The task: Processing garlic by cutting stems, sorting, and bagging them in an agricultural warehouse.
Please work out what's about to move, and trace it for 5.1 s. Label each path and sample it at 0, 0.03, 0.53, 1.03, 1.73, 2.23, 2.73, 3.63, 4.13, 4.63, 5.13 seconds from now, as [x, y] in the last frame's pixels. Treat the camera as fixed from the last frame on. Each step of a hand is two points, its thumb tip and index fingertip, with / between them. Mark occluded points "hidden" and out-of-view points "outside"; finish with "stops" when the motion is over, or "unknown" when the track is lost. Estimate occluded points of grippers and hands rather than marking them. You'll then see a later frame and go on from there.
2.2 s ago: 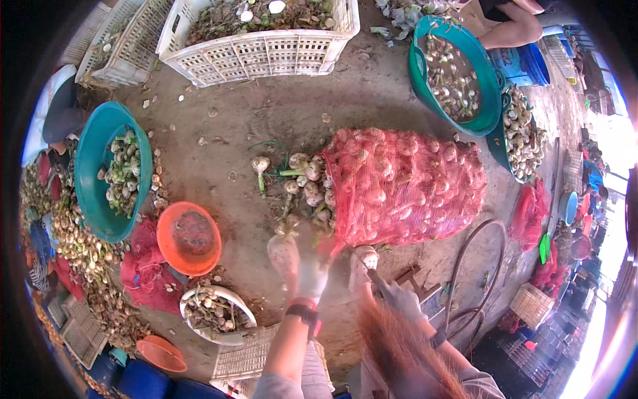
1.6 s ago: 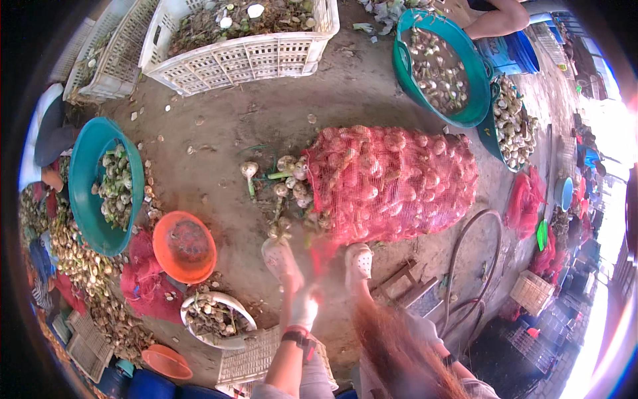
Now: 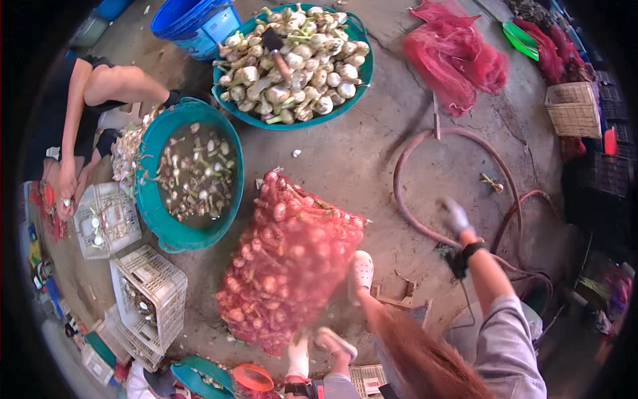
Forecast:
red mesh garlic sack: [289, 261] [289, 261] [289, 260] [289, 272] [236, 377] [222, 366] [223, 373] [233, 367] [243, 373] [252, 356] [240, 361]
left hand: [305, 334]/[304, 329] [305, 334]/[304, 329] [317, 331]/[316, 326] [308, 340]/[308, 335] outside outside outside outside outside outside outside
right hand: [436, 208]/[437, 198] [427, 223]/[427, 214] [329, 199]/[330, 195] [342, 199]/[342, 207] outside outside [207, 398]/[204, 392] [173, 358]/[172, 355] [183, 379]/[186, 373] [165, 342]/[163, 340] [199, 354]/[196, 346]

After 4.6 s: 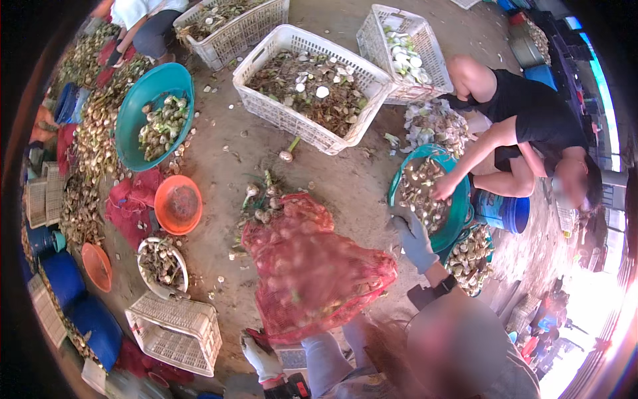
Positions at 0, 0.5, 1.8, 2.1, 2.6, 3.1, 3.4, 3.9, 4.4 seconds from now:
red mesh garlic sack: [311, 274] [315, 263] [278, 277] [284, 340] hidden [296, 352] [290, 357] hidden [247, 387]
left hand: [244, 335]/[252, 337] [226, 314]/[232, 312] [269, 314]/[271, 312] [240, 329]/[239, 318] unknown
right hand: [392, 229]/[386, 217] [380, 269]/[378, 259] [385, 245]/[380, 251] [382, 233]/[376, 229] unknown

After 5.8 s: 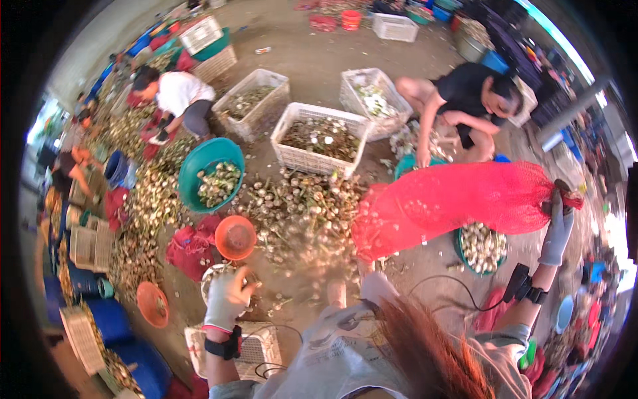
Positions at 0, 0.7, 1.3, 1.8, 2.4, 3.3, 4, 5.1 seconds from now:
red mesh garlic sack: [459, 202] [480, 293] [462, 313] [543, 360] [501, 319] stops
left hand: [254, 284]/[249, 273] [324, 284]/[327, 271] [358, 279]/[361, 273] [391, 300]/[387, 299] [350, 368]/[346, 361] [316, 360]/[313, 357] [337, 325]/[336, 325] [334, 298]/[332, 296]
right hand: [556, 196]/[556, 184] [549, 301]/[551, 298] [544, 308]/[544, 304] [585, 351]/[590, 348] [503, 299]/[500, 296] [411, 326]/[407, 325] [380, 330]/[380, 331] [437, 278]/[437, 276]

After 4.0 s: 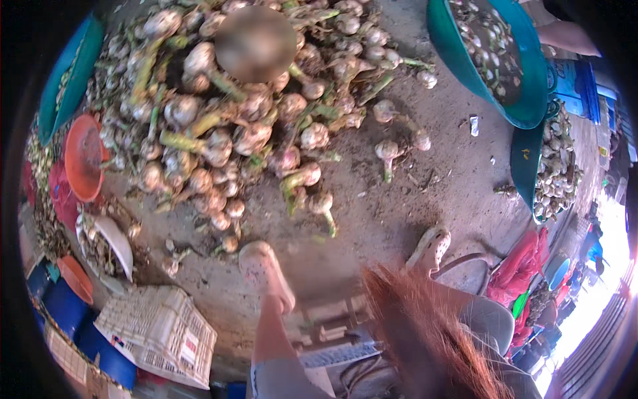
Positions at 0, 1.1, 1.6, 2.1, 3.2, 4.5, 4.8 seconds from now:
garlic bulb with stem: [507, 190] [507, 190] [507, 190] [510, 196] outside hidden hidden
left hand: [284, 291]/[282, 287] [268, 249]/[265, 241] [210, 326]/[207, 316] [229, 322]/[218, 318] [260, 318]/[259, 312] [209, 355]/[188, 356] [309, 319]/[307, 313]
right hand: [367, 310]/[366, 306] [484, 213]/[481, 206] [478, 187]/[482, 179] [495, 193]/[495, 189] unknown

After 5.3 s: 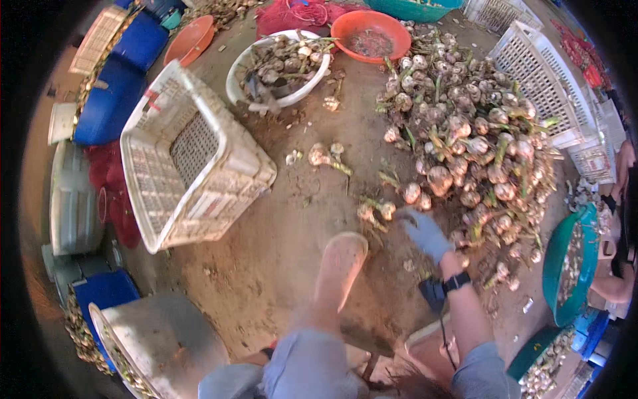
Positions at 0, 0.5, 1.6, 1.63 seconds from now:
garlic trimming knife: [261, 97] [261, 97] [273, 126] [283, 130]
left hand: [308, 326]/[307, 322] [272, 280]/[274, 276] [287, 152]/[299, 155] [299, 165]/[309, 166]
right hand: [403, 222]/[397, 214] [443, 230]/[437, 226] [394, 239]/[396, 223] [391, 232]/[392, 214]

